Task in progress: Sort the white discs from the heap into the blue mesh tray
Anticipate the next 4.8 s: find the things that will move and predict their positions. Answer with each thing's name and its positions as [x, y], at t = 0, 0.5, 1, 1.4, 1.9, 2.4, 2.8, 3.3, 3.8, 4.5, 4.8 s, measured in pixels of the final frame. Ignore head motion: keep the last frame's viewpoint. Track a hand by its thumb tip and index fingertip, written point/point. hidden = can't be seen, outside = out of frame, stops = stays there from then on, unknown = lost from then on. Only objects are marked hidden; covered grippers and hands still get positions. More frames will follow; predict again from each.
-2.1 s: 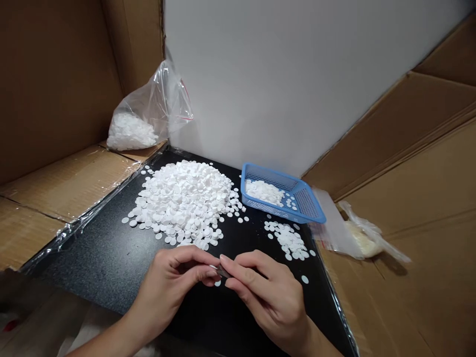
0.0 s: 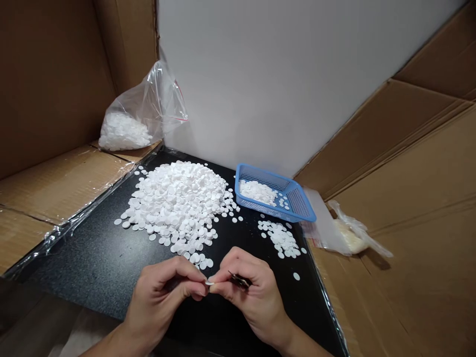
metal thread snips: [239, 280] [241, 284] [246, 250] [239, 261] [214, 270] [212, 272] [211, 272] [210, 273] [228, 277] [232, 266] [247, 230]
white disc: [209, 283] [208, 285] [222, 258] [214, 268] [205, 266] [203, 269] [203, 270] [203, 271] [209, 280] hidden hidden
right hand: [208, 286]/[209, 286] [210, 281]/[209, 282] [222, 256]/[227, 266] [211, 269]/[219, 276] [218, 275]/[203, 258] [217, 276]/[204, 262] [216, 278]/[201, 263] [216, 277]/[201, 264] [206, 278]/[211, 282] [215, 267]/[219, 271] [249, 233]/[244, 223]

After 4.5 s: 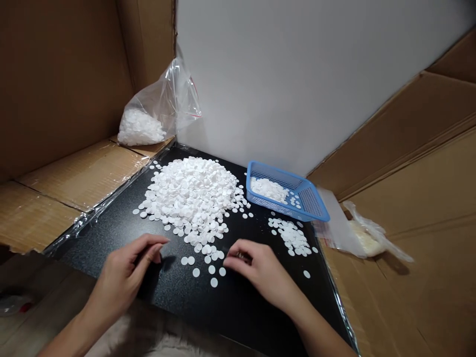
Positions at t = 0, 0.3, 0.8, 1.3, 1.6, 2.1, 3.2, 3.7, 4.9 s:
metal thread snips: [242, 257] [257, 225] [262, 234] stops
left hand: [160, 244]/[164, 245] [102, 231]/[105, 227] [120, 246]/[123, 258] [196, 269]/[195, 275] [199, 269]/[199, 278] [188, 253]/[191, 254] [197, 261]/[200, 265] [202, 276]/[201, 284] [189, 251]/[191, 259]
right hand: [226, 256]/[229, 261] [259, 228]/[254, 217] [227, 250]/[224, 254] [215, 263]/[216, 269] [225, 257]/[226, 263] [213, 268]/[216, 275] [218, 272]/[221, 273] [222, 262]/[222, 268] [222, 277]/[226, 268]

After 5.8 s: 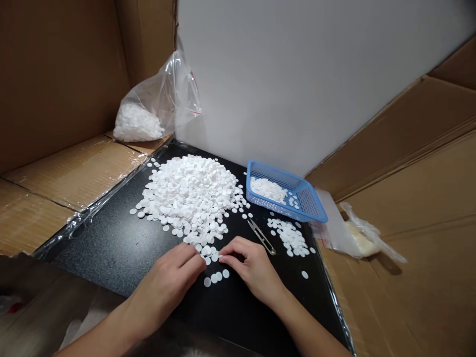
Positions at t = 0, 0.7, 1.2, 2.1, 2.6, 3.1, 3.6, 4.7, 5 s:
left hand: [198, 265]/[200, 278] [206, 260]/[205, 269] [200, 260]/[198, 269] [199, 257]/[200, 265] [199, 260]/[197, 271] [193, 249]/[198, 258] [198, 255]/[200, 259] [204, 245]/[204, 257] [203, 248]/[205, 258]
right hand: [221, 256]/[219, 260] [226, 264]/[226, 270] [223, 256]/[225, 258] [216, 260]/[215, 264] [211, 268]/[212, 273] [218, 255]/[218, 257] [219, 252]/[218, 257] [222, 253]/[217, 255] [223, 266]/[224, 265]

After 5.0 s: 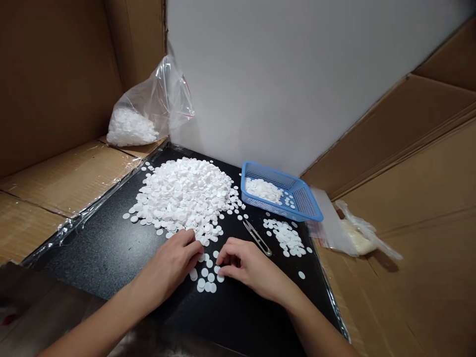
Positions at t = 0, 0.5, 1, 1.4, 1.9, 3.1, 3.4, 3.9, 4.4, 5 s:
small bunch of white discs: [207, 279] [207, 279] [207, 279] [207, 279] [207, 279] [207, 275] [206, 285] stops
left hand: [197, 252]/[199, 262] [185, 246]/[184, 257] [183, 254]/[191, 259] [181, 251]/[187, 247] [189, 257]/[197, 244] [184, 284]/[199, 254] [192, 292]/[210, 266] [185, 249]/[186, 254] [193, 252]/[193, 253] [195, 241]/[197, 248]
right hand: [217, 269]/[218, 269] [209, 260]/[205, 257] [207, 253]/[205, 258] [201, 263]/[197, 263] [197, 263]/[196, 267] [216, 299]/[201, 261] [211, 306]/[206, 282] [205, 247]/[206, 248] [214, 244]/[215, 250] [223, 261]/[225, 262]

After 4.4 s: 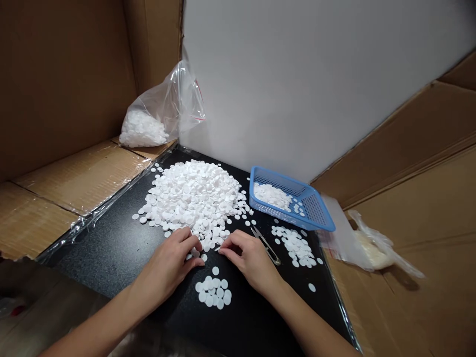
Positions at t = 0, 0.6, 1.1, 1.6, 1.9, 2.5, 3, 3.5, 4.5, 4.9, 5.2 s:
left hand: [200, 255]/[201, 256] [203, 244]/[205, 251] [203, 243]/[205, 250] [195, 253]/[196, 255] [187, 260]/[191, 259] [186, 258]/[185, 261] [191, 262]/[188, 261] [183, 263]/[181, 272] [187, 246]/[187, 253] [186, 257]/[187, 272] [181, 260]/[188, 268]
right hand: [222, 248]/[222, 254] [230, 267]/[233, 268] [233, 245]/[225, 250] [219, 266]/[216, 272] [205, 259]/[202, 257] [204, 258]/[208, 263] [203, 267]/[207, 270] [201, 260]/[202, 260] [200, 261]/[200, 265] [219, 254]/[216, 267] [222, 262]/[211, 273]

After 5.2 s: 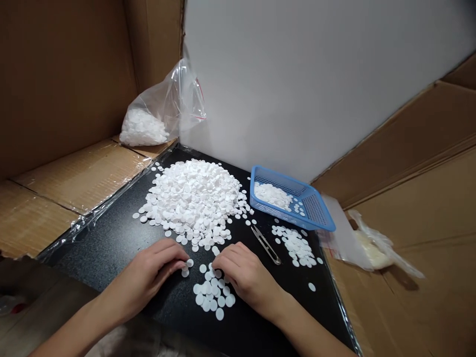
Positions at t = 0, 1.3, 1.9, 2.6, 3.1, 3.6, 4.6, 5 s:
left hand: [182, 259]/[189, 267] [204, 247]/[207, 255] [203, 249]/[202, 259] [186, 261]/[197, 269] [191, 270]/[198, 279] [199, 256]/[201, 258] [193, 247]/[203, 254] [201, 251]/[202, 256]
right hand: [222, 261]/[212, 272] [220, 254]/[221, 258] [218, 261]/[219, 262] [228, 250]/[212, 252] [224, 253]/[212, 260] [216, 248]/[215, 253] [221, 247]/[216, 250] [215, 242]/[213, 243]

